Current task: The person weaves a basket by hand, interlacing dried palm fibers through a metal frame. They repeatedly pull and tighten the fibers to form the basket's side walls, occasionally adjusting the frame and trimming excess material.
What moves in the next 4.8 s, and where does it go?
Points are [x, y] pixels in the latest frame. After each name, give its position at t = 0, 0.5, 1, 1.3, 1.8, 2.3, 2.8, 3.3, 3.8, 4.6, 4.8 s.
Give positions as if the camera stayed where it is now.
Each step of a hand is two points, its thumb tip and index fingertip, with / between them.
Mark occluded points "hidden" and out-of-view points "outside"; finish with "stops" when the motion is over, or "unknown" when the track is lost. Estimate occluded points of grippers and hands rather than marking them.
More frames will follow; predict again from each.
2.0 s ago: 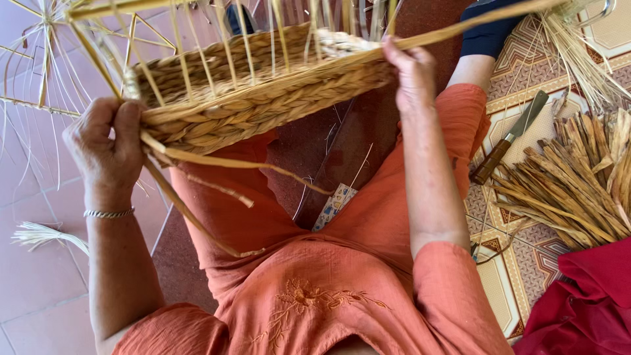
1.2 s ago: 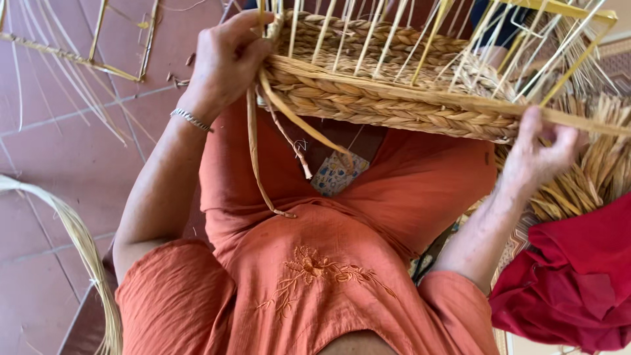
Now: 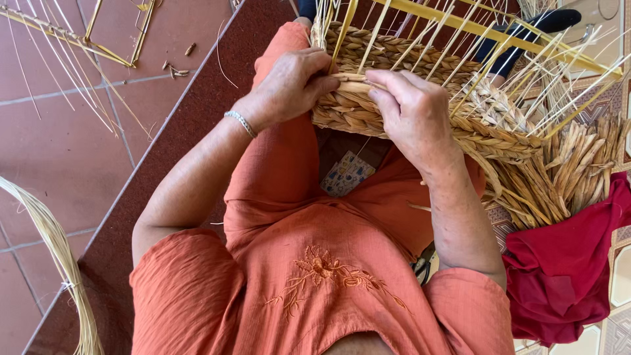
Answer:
woven basket on yellow metal frame: [434, 89] [455, 90] [435, 84] [444, 85] [446, 83] [450, 84] [446, 80] stops
dried palm fiber weaving strands: [380, 87] [424, 95] [398, 101] [393, 103] [374, 110] [401, 114] [387, 111] [385, 117] [397, 117] [406, 118] [408, 124]
left hand: [339, 85]/[330, 77] [362, 94]/[366, 70] [364, 107]/[353, 90] [356, 97]/[373, 78] [352, 71]/[351, 50] [372, 77]/[375, 76] [370, 125]/[363, 105] [348, 108]/[355, 103] [368, 78]/[376, 64] [384, 133]/[386, 106] [391, 101]/[399, 78]
right hand: [367, 90]/[366, 79] [373, 70]/[379, 72] [382, 88]/[379, 91] [387, 86]/[388, 89] [374, 104]/[391, 110] [381, 141]/[390, 137] [398, 81]/[415, 91] [381, 93]/[403, 93] [379, 141]/[412, 121] [398, 105]/[407, 99] [409, 98]/[413, 93]

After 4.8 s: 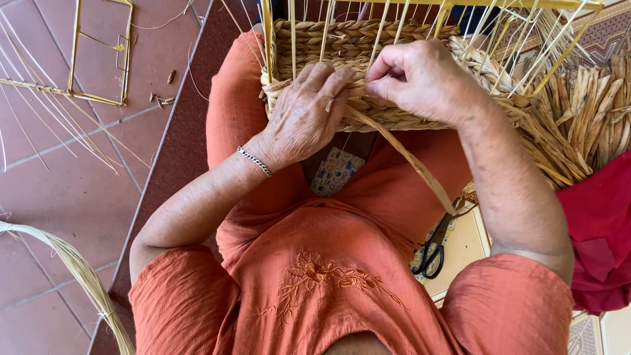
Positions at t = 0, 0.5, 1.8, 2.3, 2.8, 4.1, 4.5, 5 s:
woven basket on yellow metal frame: [394, 64] [400, 66] [414, 73] [397, 64] [388, 64] [400, 64] [390, 65] [391, 63]
dried palm fiber weaving strands: [370, 113] [365, 111] [398, 101] [363, 96] [351, 96] [385, 116] [376, 118] [395, 108]
left hand: [346, 94]/[349, 69] [337, 84]/[328, 80] [331, 86]/[330, 82] [318, 111]/[314, 108] [320, 76]/[317, 54] [351, 98]/[349, 88] [343, 75]/[336, 65] [355, 73]/[359, 72]
right hand: [367, 87]/[370, 81] [369, 97]/[386, 102] [588, 140]/[595, 139] [341, 97]/[353, 95] [352, 100]/[363, 97] [374, 89]/[398, 84] [376, 99]/[394, 102] [377, 126]/[391, 117]

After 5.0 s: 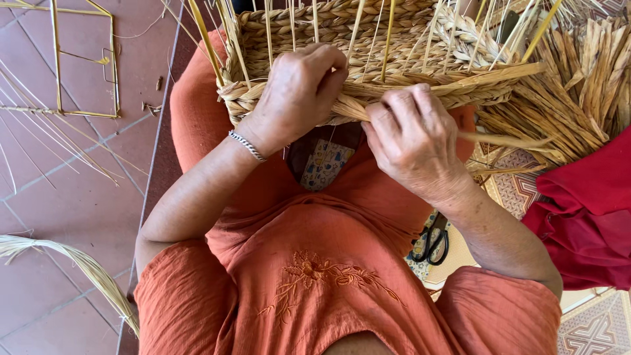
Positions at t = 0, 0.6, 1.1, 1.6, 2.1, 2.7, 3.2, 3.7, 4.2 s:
dried palm fiber weaving strands: [380, 101] [385, 113] [392, 93] [384, 96] [395, 90] [397, 96] [401, 92] [393, 99] [404, 108]
left hand: [334, 68]/[339, 67] [351, 109]/[345, 85] [327, 101]/[330, 95] [338, 65]/[332, 9] [348, 85]/[367, 61] [367, 93]/[358, 70] [364, 92]/[363, 86] [349, 61]/[342, 44] [337, 73]/[361, 48]
right hand: [363, 121]/[375, 110] [381, 87]/[387, 89] [354, 79]/[380, 75] [370, 118]/[406, 92] [386, 89]/[391, 79] [383, 75]/[386, 59] [375, 74]/[393, 69] [401, 90]/[417, 83] [403, 141]/[413, 120]

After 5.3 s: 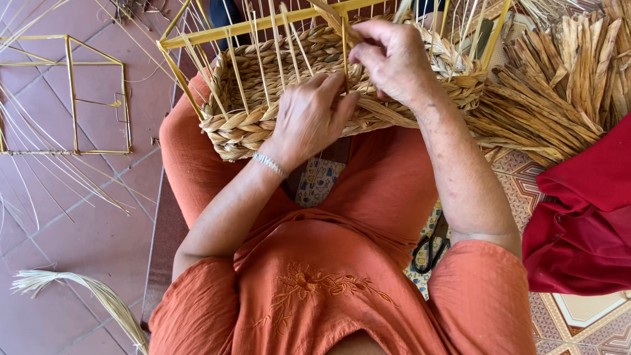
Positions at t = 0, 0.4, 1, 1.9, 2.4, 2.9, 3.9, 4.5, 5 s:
woven basket on yellow metal frame: [340, 77] [331, 70] [320, 74] [329, 69] [323, 72] [319, 75] [319, 71] [317, 71] [324, 74]
dried palm fiber weaving strands: [365, 49] [389, 29] [366, 70] [443, 115] [443, 112] [404, 106] [404, 110] [405, 119] [424, 113]
left hand: [350, 88]/[341, 87] [190, 86]/[184, 83] [160, 56]/[172, 73] [176, 47]/[175, 50] [337, 82]/[332, 85] [341, 93]/[348, 85] [347, 87]/[344, 83] [353, 100]/[346, 94] [354, 114]/[348, 112]
right hand: [361, 43]/[351, 35] [398, 44]/[383, 24] [413, 83]/[405, 111] [558, 137]/[545, 128] [509, 145]/[501, 153] [364, 121]/[374, 118] [406, 88]/[389, 80] [394, 87]/[387, 72] [361, 95]/[380, 92]

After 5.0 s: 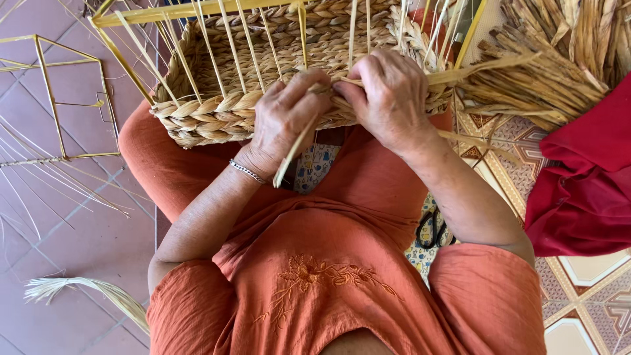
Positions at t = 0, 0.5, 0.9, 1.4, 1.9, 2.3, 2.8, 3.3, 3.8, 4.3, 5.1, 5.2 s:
woven basket on yellow metal frame: [296, 64] [325, 72] [345, 72] [329, 61] [295, 60] [281, 60] [283, 57] [284, 55] [283, 60] [289, 58] [291, 60] [294, 59]
dried palm fiber weaving strands: [404, 94] [399, 126] [409, 134] [406, 117] [385, 100] [383, 99] [376, 99] [405, 78] [399, 87] [409, 86] [406, 98] [405, 96]
left hand: [331, 102]/[325, 102] [338, 95]/[331, 88] [333, 88]/[325, 92] [328, 93]/[330, 86] [310, 110]/[310, 108] [317, 85]/[309, 85] [316, 68]/[320, 54] [327, 105]/[337, 65] [345, 94]/[338, 80] [334, 77]/[332, 74] [346, 68]/[354, 60] [336, 89]/[354, 59]
right hand: [338, 81]/[357, 77] [414, 131]/[425, 133] [473, 104]/[473, 104] [506, 71]/[513, 71] [334, 103]/[345, 95] [327, 88]/[336, 87] [349, 121]/[364, 108] [368, 57]/[372, 57] [383, 77]/[399, 89] [359, 73]/[381, 72] [395, 118]/[411, 113] [406, 119]/[420, 108]

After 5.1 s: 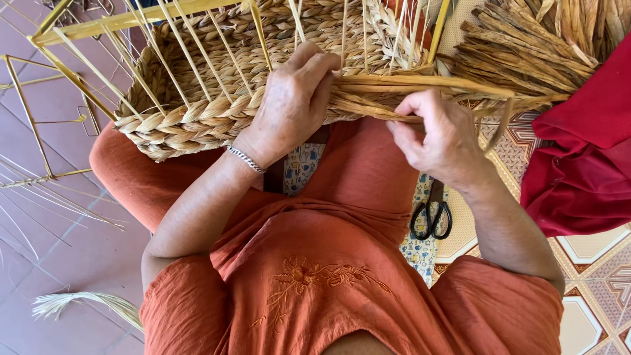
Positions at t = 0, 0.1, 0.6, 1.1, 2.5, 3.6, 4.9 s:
dried palm fiber weaving strands: [394, 97] [393, 96] [394, 96] [397, 98] [431, 92] [440, 110] [447, 99]
left hand: [330, 72]/[337, 62] [321, 94]/[336, 62] [355, 98]/[350, 74] [326, 101]/[337, 95] [370, 118]/[367, 89] [367, 59]/[354, 10] [385, 114]/[382, 94]
right hand: [385, 118]/[400, 111] [396, 119]/[409, 107] [399, 79]/[405, 73] [360, 73]/[389, 64] [397, 70]/[404, 68] [517, 115]/[527, 120] [435, 61]/[451, 63]

